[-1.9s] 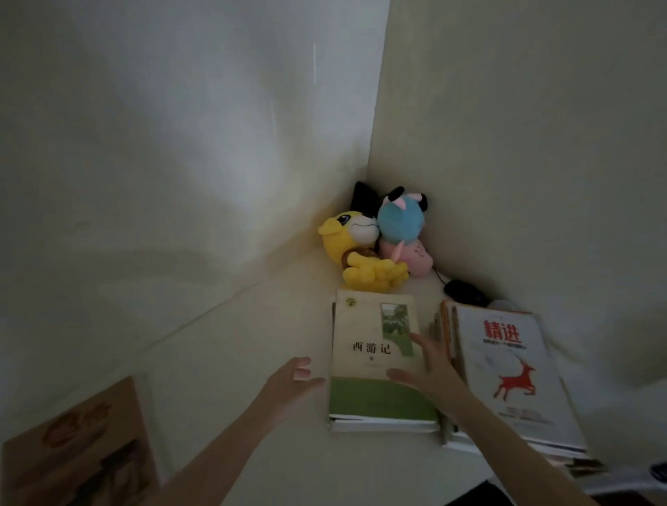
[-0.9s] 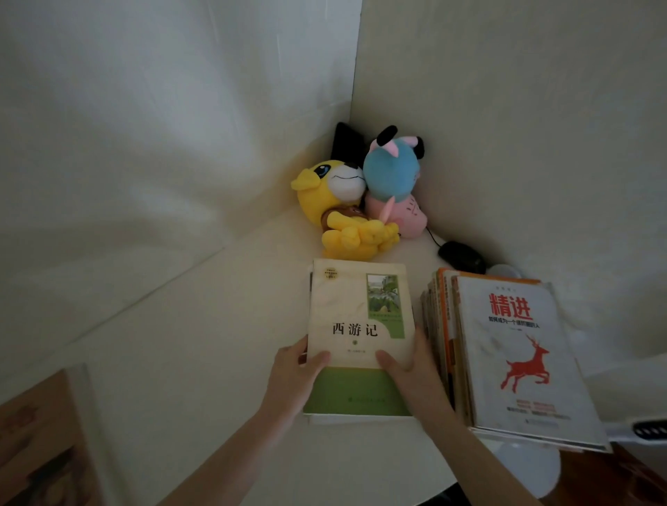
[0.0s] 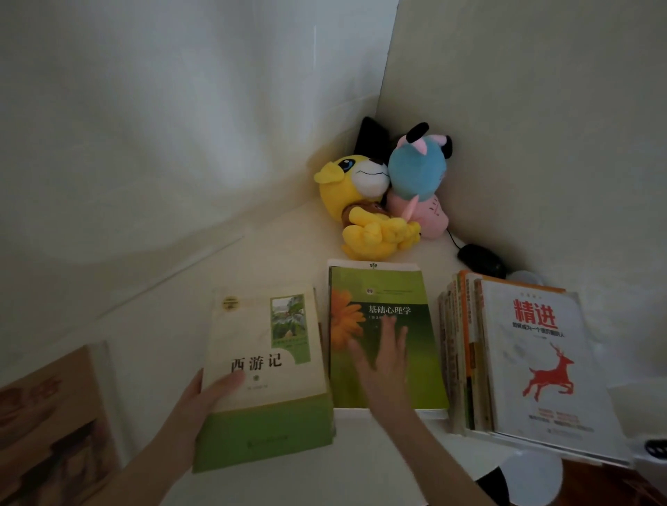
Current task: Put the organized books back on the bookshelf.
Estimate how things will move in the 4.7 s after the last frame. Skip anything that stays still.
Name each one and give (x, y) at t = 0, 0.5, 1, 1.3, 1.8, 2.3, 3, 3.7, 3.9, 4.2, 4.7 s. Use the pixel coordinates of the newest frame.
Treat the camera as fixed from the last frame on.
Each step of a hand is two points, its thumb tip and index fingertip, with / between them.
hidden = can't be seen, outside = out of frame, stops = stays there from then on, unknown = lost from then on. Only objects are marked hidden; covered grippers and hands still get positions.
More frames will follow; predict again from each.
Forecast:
cream and green Journey to the West book: (265, 372) (247, 380) (241, 382) (241, 382) hidden hidden (204, 322) hidden hidden hidden hidden
green psychology textbook with orange flower: (384, 334) (377, 334) (343, 349) (302, 359) (245, 383) (222, 384) (204, 371) (215, 391) (216, 393) (204, 394) (206, 384)
stack of magazines with brown cover: (50, 438) (50, 438) (50, 438) (50, 438) (50, 438) (50, 438) (50, 438) (50, 438) (50, 438) (50, 438) (12, 484)
left hand: (245, 377)/(244, 364) (231, 388)/(224, 380) (202, 365)/(224, 378) (197, 361)/(226, 376) (219, 372)/(215, 373) (190, 426)/(195, 362) (196, 397)/(166, 348) (186, 354)/(165, 351) (187, 367)/(175, 369) (141, 355)/(107, 346) outside
right hand: (346, 330)/(386, 307) (392, 339)/(433, 320) (358, 350)/(401, 328) (319, 359)/(364, 333) (275, 376)/(316, 341) (243, 357)/(261, 332) (248, 406)/(260, 357) (227, 366)/(242, 355) (219, 362)/(240, 358) (183, 356)/(218, 303) outside/(100, 383)

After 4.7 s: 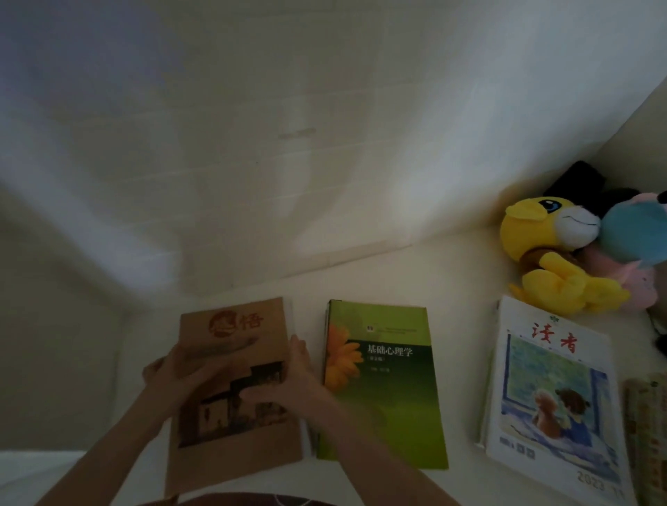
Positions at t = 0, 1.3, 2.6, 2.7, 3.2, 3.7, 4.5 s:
stack of magazines with brown cover: (236, 386) (234, 381) (572, 391) (567, 391) (550, 393) (535, 401) (545, 411)
stack of Reader magazines with white illustrated cover: (555, 392) (555, 392) (555, 392) (555, 392) (555, 392) (555, 392) (473, 423)
left hand: (227, 363)/(209, 341) (207, 393)/(183, 348) (547, 372)/(528, 314) (546, 368)/(532, 313) (548, 343)/(496, 313) (536, 361)/(491, 353) (559, 380)/(501, 357)
right hand: (230, 392)/(291, 332) (261, 379)/(282, 338) (622, 408)/(628, 404) (613, 406)/(616, 399) (578, 368)/(609, 374) (562, 366)/(572, 384) (566, 379)/(554, 382)

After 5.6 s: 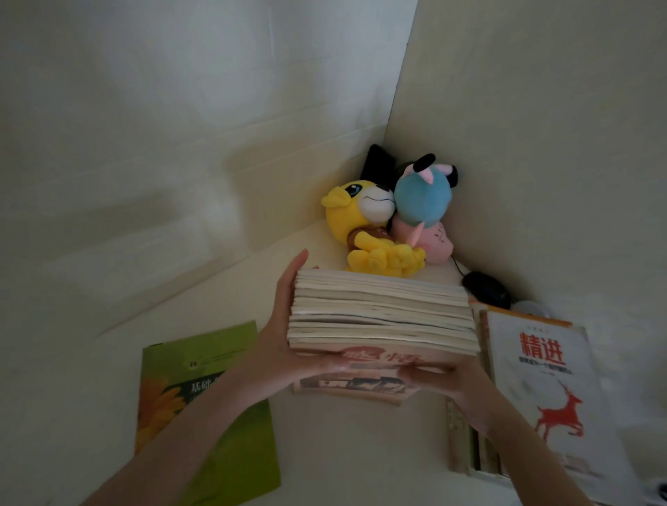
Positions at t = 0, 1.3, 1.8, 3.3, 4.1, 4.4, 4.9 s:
stack of magazines with brown cover: (377, 349) (372, 343) (376, 319) hidden hidden hidden hidden
stack of Reader magazines with white illustrated cover: (381, 290) (382, 277) (389, 231) hidden hidden hidden hidden
left hand: (350, 368)/(309, 255) (342, 367)/(315, 311) (340, 335)/(313, 283) unknown
right hand: (394, 382)/(396, 331) (397, 372)/(410, 331) (408, 341)/(425, 305) unknown

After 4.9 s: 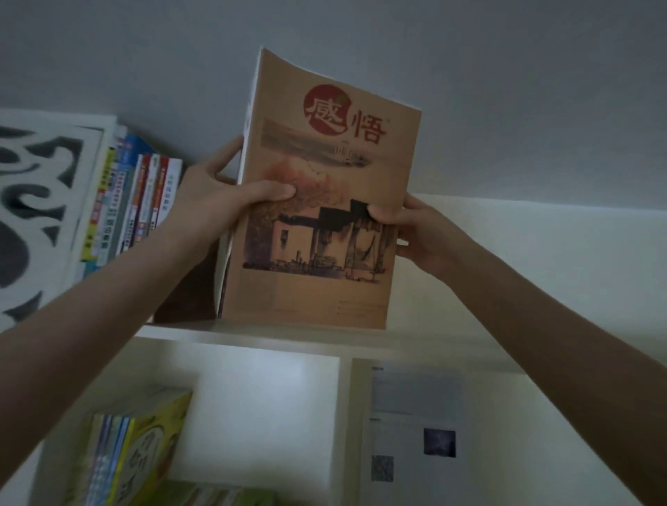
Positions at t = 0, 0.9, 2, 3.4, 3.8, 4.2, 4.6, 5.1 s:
stack of magazines with brown cover: (318, 207) (226, 246) (219, 252) (216, 248) (218, 253) (218, 253) (218, 253) hidden
stack of Reader magazines with white illustrated cover: hidden (180, 218) (186, 234) (182, 234) (186, 251) hidden hidden hidden
left hand: (289, 185)/(251, 132) (224, 233)/(168, 189) (240, 291)/(238, 229) (229, 311)/(220, 241) (278, 307)/(283, 273) (422, 387)/(422, 338) (487, 413)/(471, 355) outside
right hand: (365, 214)/(364, 193) (260, 254)/(253, 243) (244, 300)/(254, 237) (240, 321)/(242, 256) (262, 299)/(265, 260) (410, 369)/(404, 309) (520, 429)/(503, 347) outside

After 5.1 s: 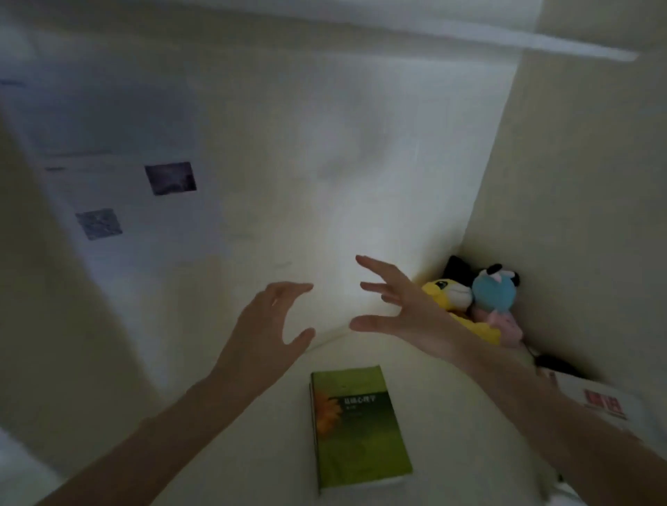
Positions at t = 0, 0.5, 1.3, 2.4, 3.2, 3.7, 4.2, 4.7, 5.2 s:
stack of books with red deer cover: (610, 417) (610, 417) (610, 417) (605, 438) (480, 426) (482, 414) stops
stack of textbooks with orange and white cover: hidden (598, 442) (598, 442) (598, 442) (598, 442) (598, 442) (599, 451) (599, 454) (595, 458)
left hand: (314, 327)/(312, 283) (417, 416)/(405, 384) (575, 425)/(548, 399) (579, 435)/(539, 415) (463, 437)/(430, 414) (525, 406)/(491, 370) (583, 451)/(546, 405) (600, 444)/(553, 432) (582, 454)/(566, 441)
right hand: (348, 325)/(352, 254) (461, 413)/(466, 370) (599, 441)/(609, 404) (615, 440)/(633, 461) (476, 439)/(490, 452) (537, 414)/(570, 399) (607, 460)/(653, 460) (610, 466)/(604, 470) (605, 471)/(615, 483)

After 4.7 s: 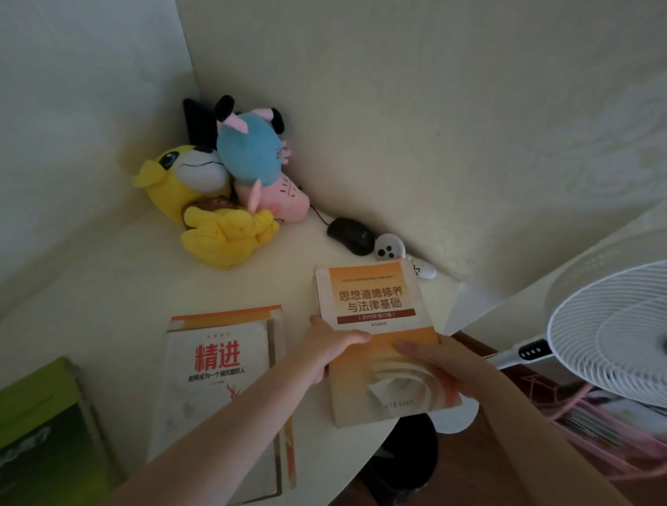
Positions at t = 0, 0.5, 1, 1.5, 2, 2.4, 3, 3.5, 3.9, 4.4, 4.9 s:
stack of textbooks with orange and white cover: (384, 339) (380, 344) (383, 350) (384, 359) (388, 343) (312, 307) hidden hidden hidden hidden hidden
left hand: (382, 335)/(345, 318) (367, 348)/(353, 335) (371, 347)/(353, 337) (369, 358)/(322, 316) (365, 338)/(334, 286) (260, 302)/(183, 178) unknown
right hand: (393, 351)/(393, 340) (389, 357)/(403, 340) (388, 359)/(400, 339) (406, 376)/(437, 321) (415, 372)/(426, 303) (383, 356)/(398, 210) unknown

